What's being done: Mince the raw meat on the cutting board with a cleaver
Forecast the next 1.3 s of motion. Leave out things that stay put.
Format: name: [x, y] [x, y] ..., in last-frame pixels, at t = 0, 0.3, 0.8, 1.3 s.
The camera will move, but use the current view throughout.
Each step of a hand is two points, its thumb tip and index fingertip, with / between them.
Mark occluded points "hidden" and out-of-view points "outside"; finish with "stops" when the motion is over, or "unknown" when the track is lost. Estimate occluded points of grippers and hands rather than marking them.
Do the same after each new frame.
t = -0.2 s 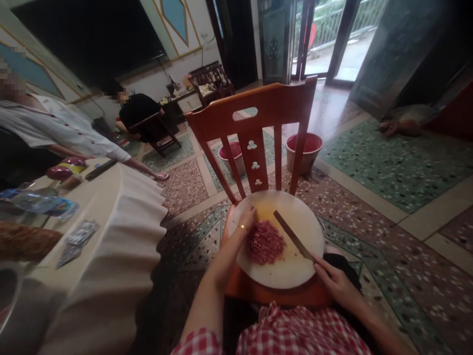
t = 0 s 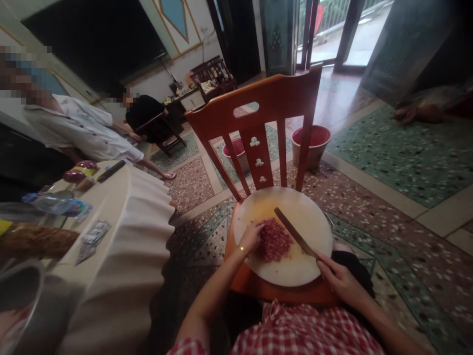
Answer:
left hand: [259, 230]/[266, 224] [253, 207]/[253, 203] [251, 202]/[250, 204] [239, 218]/[241, 220]

